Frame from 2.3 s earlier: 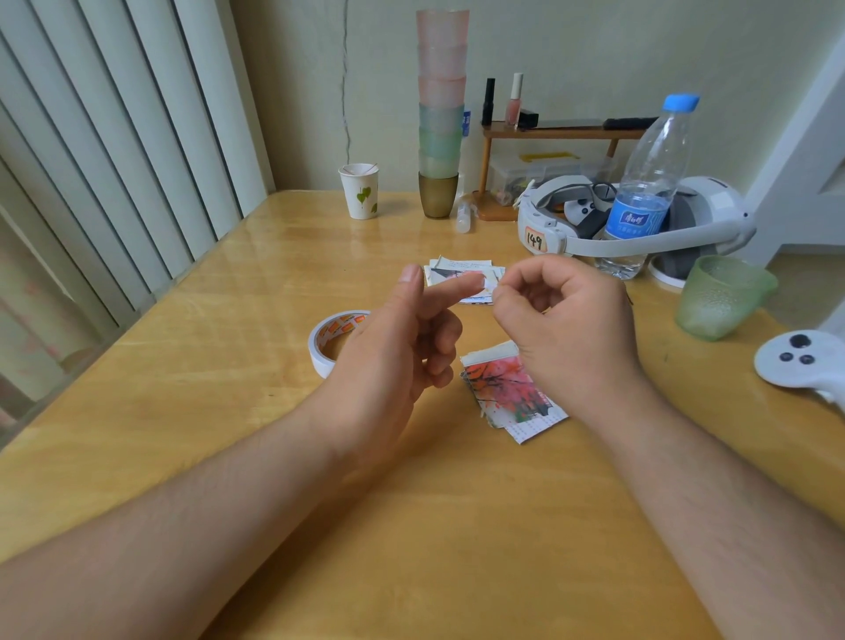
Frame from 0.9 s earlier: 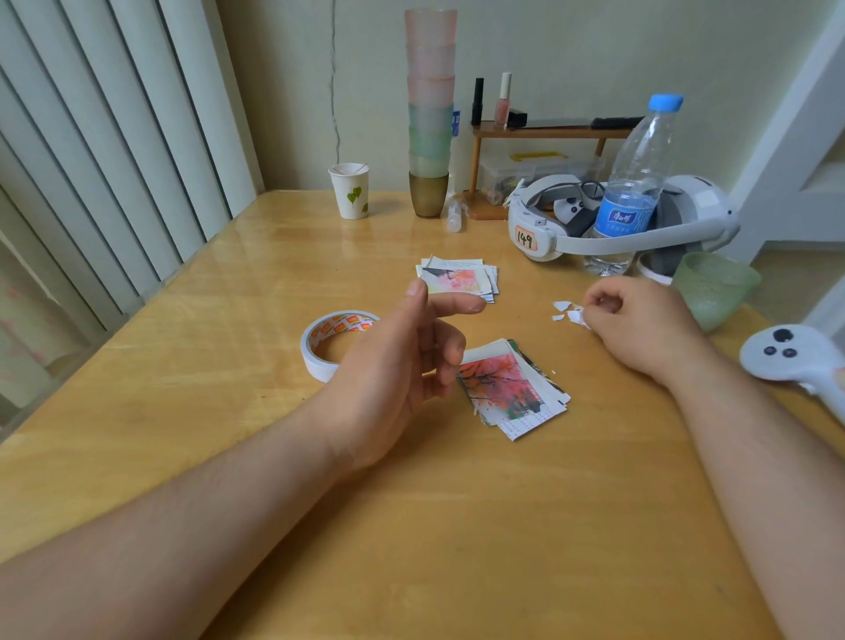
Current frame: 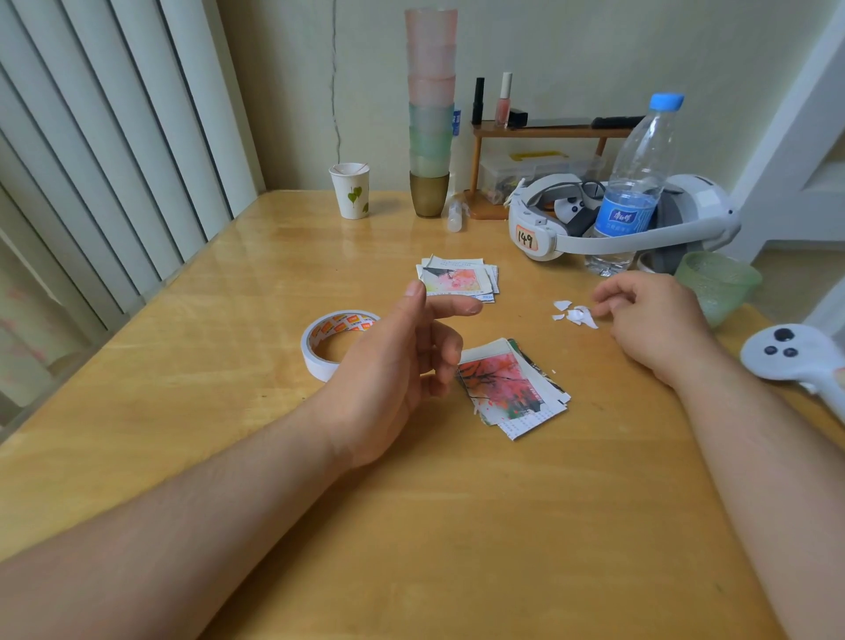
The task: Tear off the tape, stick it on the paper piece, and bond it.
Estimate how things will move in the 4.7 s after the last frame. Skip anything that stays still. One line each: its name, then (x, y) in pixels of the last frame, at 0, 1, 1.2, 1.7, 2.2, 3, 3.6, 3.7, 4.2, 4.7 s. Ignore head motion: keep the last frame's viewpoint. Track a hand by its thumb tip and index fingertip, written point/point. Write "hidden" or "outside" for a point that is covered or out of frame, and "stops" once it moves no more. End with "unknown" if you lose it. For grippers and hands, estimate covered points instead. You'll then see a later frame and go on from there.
pink blossom picture card: (499, 380) (502, 373) (506, 374) (501, 342) (497, 347) (493, 321) (494, 320) (496, 320) (505, 321) (510, 309)
left hand: (420, 285)/(480, 314) (420, 285)/(476, 314) (417, 285)/(474, 314) (475, 347)/(465, 281) (476, 358)/(442, 253) (469, 354)/(486, 318) (473, 354)/(468, 311) (477, 357)/(467, 316) (483, 362)/(476, 313) (478, 357)/(489, 286)
right hand: (619, 302)/(589, 300) (483, 368)/(498, 345) (501, 351)/(511, 341) (513, 308)/(516, 303) (494, 339)/(494, 329) (498, 318)/(478, 312) (505, 318)/(481, 311) (505, 317)/(482, 308) (496, 308)/(479, 303) (507, 291)/(493, 285)

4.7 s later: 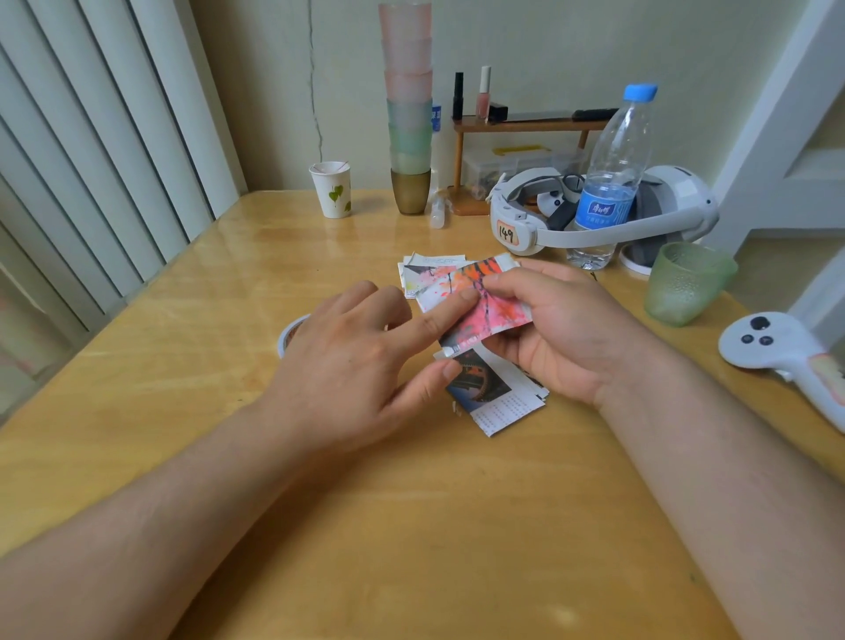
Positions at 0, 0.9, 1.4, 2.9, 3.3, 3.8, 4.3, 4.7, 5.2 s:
pink blossom picture card: (475, 305) (475, 288) (490, 288) (429, 286) (428, 286) (434, 295) (389, 280) hidden hidden
temple roof picture card: (490, 389) (490, 389) (490, 389) (480, 375) (504, 337) (512, 206) (441, 294) stops
left hand: (450, 354)/(461, 283) (456, 360)/(438, 247) (401, 283)/(414, 291) (394, 297)/(409, 311) (393, 299)/(411, 306) (394, 302)/(414, 297) (399, 297)/(417, 289) (396, 299)/(425, 290) (389, 301)/(425, 298)
right hand: (481, 286)/(467, 281) (487, 274)/(454, 263) (497, 277)/(488, 266) (469, 393)/(473, 349) (512, 312)/(518, 305) (547, 229)/(557, 226) (481, 295)/(481, 287) (475, 297)/(482, 295) (478, 296)/(487, 296)

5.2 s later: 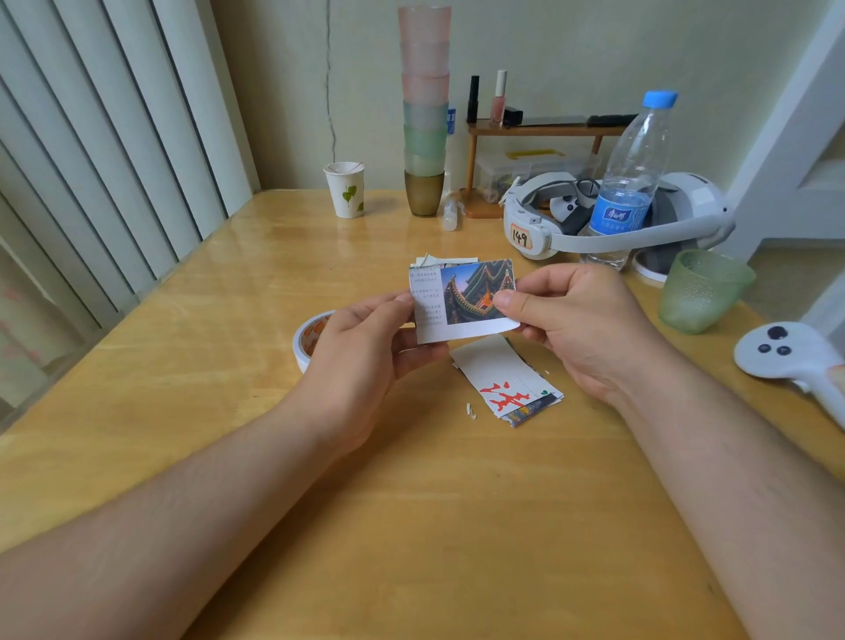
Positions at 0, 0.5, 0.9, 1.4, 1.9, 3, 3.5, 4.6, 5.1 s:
temple roof picture card: (463, 301) (461, 303) (459, 302) (455, 304) (456, 302) (468, 304) (455, 315) (452, 320) (456, 326)
left hand: (407, 302)/(443, 299) (416, 303)/(447, 305) (412, 302)/(443, 310) (410, 302)/(441, 313) (407, 300)/(440, 309) (420, 306)/(445, 304) (438, 313)/(462, 301) (442, 316)/(455, 311) (457, 322)/(462, 321)
right hand: (494, 299)/(504, 299) (492, 302)/(501, 304) (489, 303)/(505, 305) (484, 308)/(500, 308) (485, 307)/(502, 304) (464, 310)/(460, 300) (449, 324)/(440, 305) (455, 335)/(450, 314) (462, 331)/(459, 334)

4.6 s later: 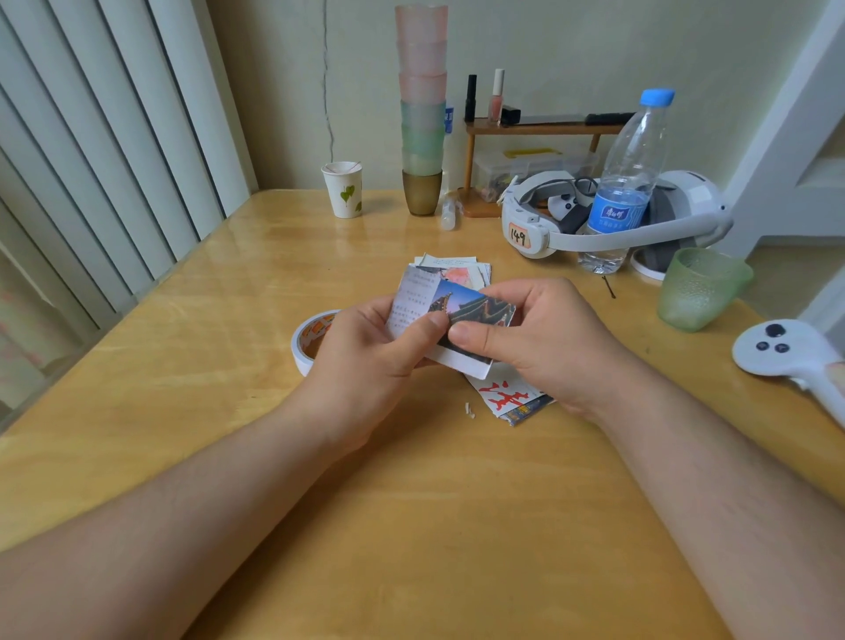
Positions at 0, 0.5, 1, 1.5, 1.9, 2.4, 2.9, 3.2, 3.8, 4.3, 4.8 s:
temple roof picture card: (450, 319) (451, 326) (451, 341) (463, 324) (469, 318) (459, 337) (462, 303) (462, 299) (460, 259) (446, 261) (441, 277)
left hand: (440, 315)/(454, 311) (455, 322)/(460, 321) (452, 335)/(465, 328) (461, 344)/(449, 311) (460, 339)/(467, 336) (452, 349)/(446, 366) (445, 314)/(468, 307) (425, 292)/(447, 313) (416, 262)/(426, 280) (427, 265)/(412, 269) (431, 280)/(409, 260)
right hand: (453, 334)/(448, 313) (460, 330)/(457, 334) (458, 354)/(443, 332) (464, 339)/(452, 313) (470, 336)/(448, 311) (465, 342)/(458, 307) (462, 314)/(473, 268) (479, 307)/(471, 290) (497, 264)/(499, 278) (477, 256)/(478, 241) (477, 285)/(478, 275)

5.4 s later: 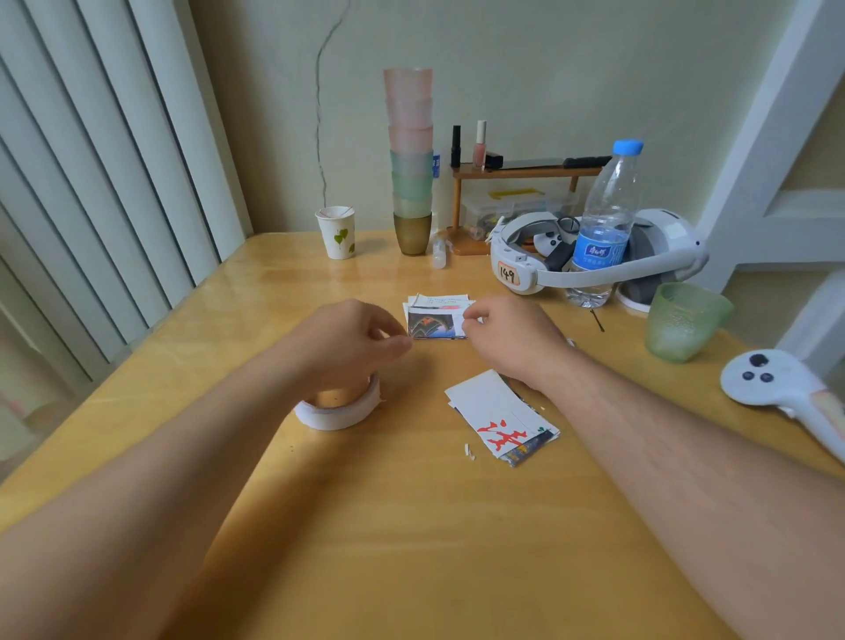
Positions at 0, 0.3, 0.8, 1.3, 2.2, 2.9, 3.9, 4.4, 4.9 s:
roll of white double-sided tape: (338, 397) (351, 393) (411, 368) (415, 377) (410, 386) (419, 389) (411, 389) (371, 365) (383, 419)
small piece of white tape: hidden hidden hidden hidden hidden hidden (424, 347) (440, 340) (445, 326)
left hand: (409, 336)/(406, 341) (385, 407)/(394, 367) (421, 400)/(406, 338) (421, 389)/(408, 346) (433, 385)/(426, 382) (431, 360)/(430, 369) (412, 327)/(420, 347) (387, 367)/(397, 327) (402, 344)/(420, 347)
right hand: (474, 316)/(464, 316) (443, 355)/(429, 357) (452, 352)/(426, 344) (440, 376)/(425, 365) (438, 383)/(442, 387) (448, 348)/(448, 358) (441, 345)/(438, 353) (440, 335)/(439, 339) (469, 317)/(449, 327)

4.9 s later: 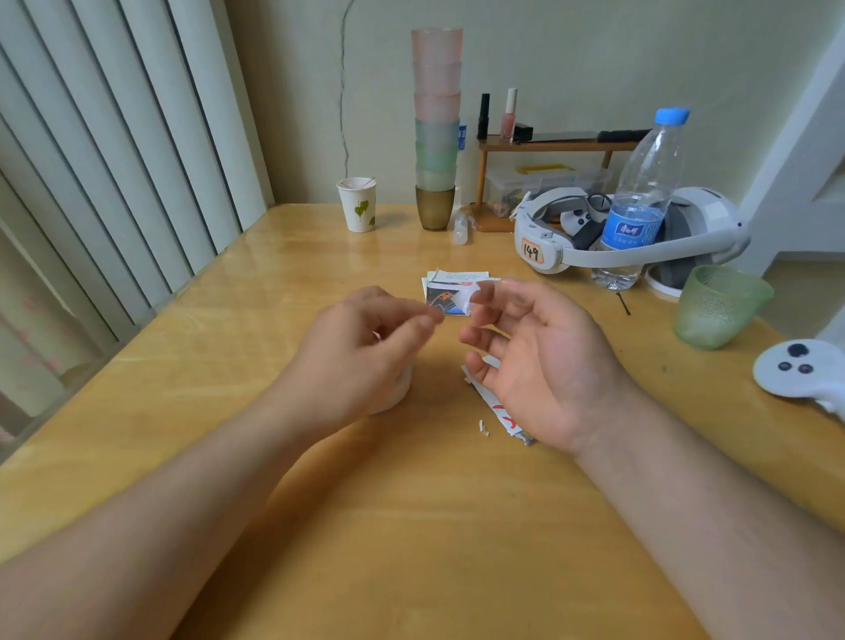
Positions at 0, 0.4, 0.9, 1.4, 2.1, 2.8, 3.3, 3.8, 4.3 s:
small piece of white tape: (465, 298) (445, 295) (434, 291) (454, 310) (466, 329) (462, 315) (480, 305) stops
left hand: (419, 315)/(437, 320) (428, 306)/(447, 312) (427, 298)/(443, 301) (428, 313)/(456, 329) (426, 293)/(484, 327) (418, 284)/(475, 326) (460, 372)/(485, 291) (472, 382)/(489, 290) (472, 375)/(490, 284)
right hand: (491, 290)/(470, 299) (481, 296)/(443, 298) (460, 312)/(438, 291) (470, 300)/(456, 299) (463, 316)/(459, 326) (462, 318)/(461, 314) (483, 311)/(480, 312) stops

